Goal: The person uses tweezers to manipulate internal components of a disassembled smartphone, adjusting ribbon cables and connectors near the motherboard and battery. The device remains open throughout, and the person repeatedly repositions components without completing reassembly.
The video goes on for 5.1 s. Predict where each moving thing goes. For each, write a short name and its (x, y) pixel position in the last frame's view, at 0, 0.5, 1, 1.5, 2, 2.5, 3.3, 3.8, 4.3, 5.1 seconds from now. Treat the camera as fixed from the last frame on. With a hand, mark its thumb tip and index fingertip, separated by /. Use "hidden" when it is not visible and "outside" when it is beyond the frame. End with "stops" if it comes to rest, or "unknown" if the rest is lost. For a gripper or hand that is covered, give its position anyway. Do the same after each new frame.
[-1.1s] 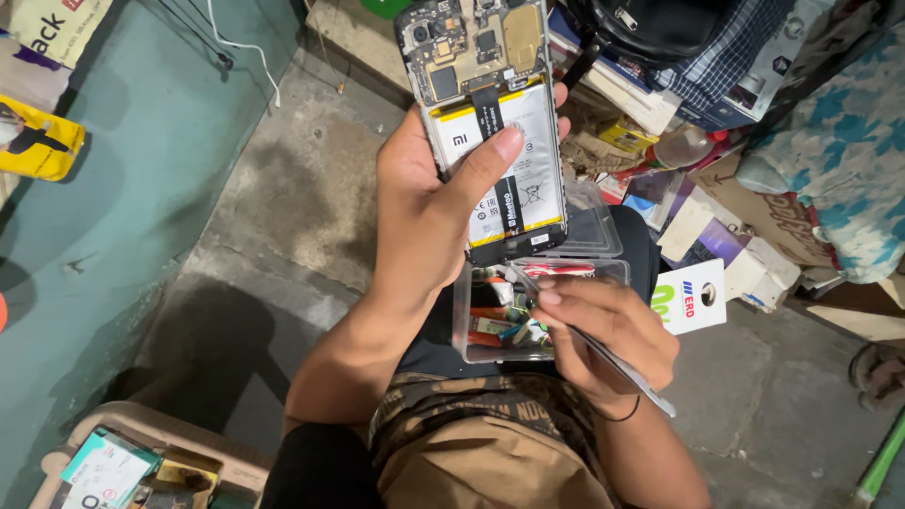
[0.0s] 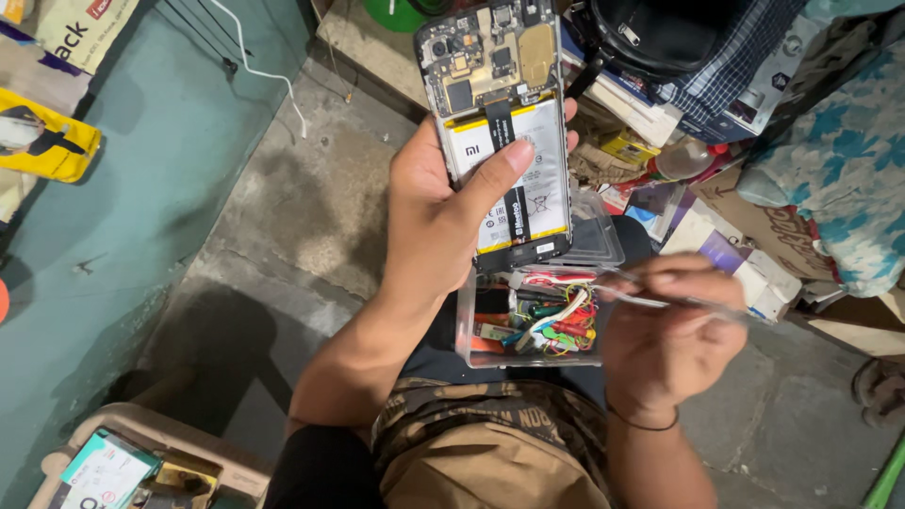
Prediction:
opened smartphone with exposed battery: (501, 137) (522, 161) (534, 180) (531, 177) (536, 186) (564, 192) (531, 201) (536, 207) (533, 214) (519, 222)
metal tweezers: (665, 298) (698, 221) (656, 166) (630, 163) (654, 173) (683, 154) (630, 184) (630, 190) (624, 197) (602, 210)
left hand: (523, 151)/(527, 103) (543, 179)/(553, 123) (552, 205)/(560, 159) (530, 183)/(552, 147) (529, 194)/(555, 161) (532, 258)/(573, 148) (521, 143)/(549, 154) (533, 157)/(558, 162) (547, 163)/(563, 171) (533, 169)/(545, 191)
right hand: (681, 306)/(656, 292) (630, 200)/(638, 195) (573, 179)/(589, 163) (553, 213)/(583, 157) (566, 204)/(587, 183) (605, 176)/(615, 173) (567, 194)/(581, 199) (572, 202)/(582, 210) (567, 208)/(578, 218) (551, 220)/(562, 228)

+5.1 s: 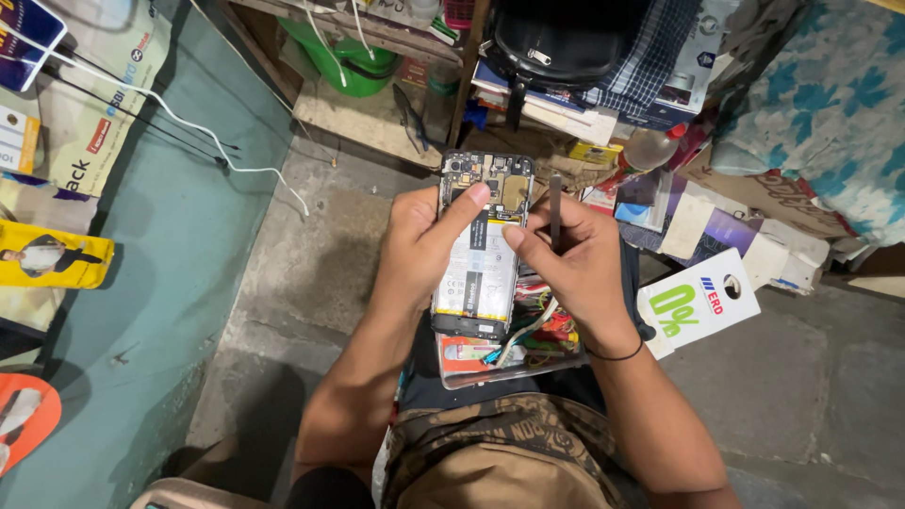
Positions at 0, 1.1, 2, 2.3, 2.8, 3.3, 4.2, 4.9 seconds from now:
opened smartphone with exposed battery: (479, 242) (462, 230) (445, 230) (426, 223) (376, 213) (391, 219) (396, 246) (400, 248)
metal tweezers: (556, 215) (552, 183) (627, 206) (608, 209) (590, 260) (574, 309) hidden hidden
clear plastic toolbox with hinged lid: (520, 328) (520, 328) (520, 328) (518, 308) (525, 332) (525, 336) (584, 2) outside
left hand: (478, 192)/(497, 209) (457, 183)/(478, 195) (440, 184)/(456, 194) (416, 172)/(436, 186) (356, 165)/(380, 176) (373, 171)/(395, 183) (380, 199)/(403, 215) (385, 201)/(406, 215)
right hand: (511, 234)/(523, 240) (530, 198)/(523, 199) (590, 211)/(610, 215) (593, 200)/(576, 211) (611, 331)/(603, 273) (593, 385)/(554, 292) outside unknown

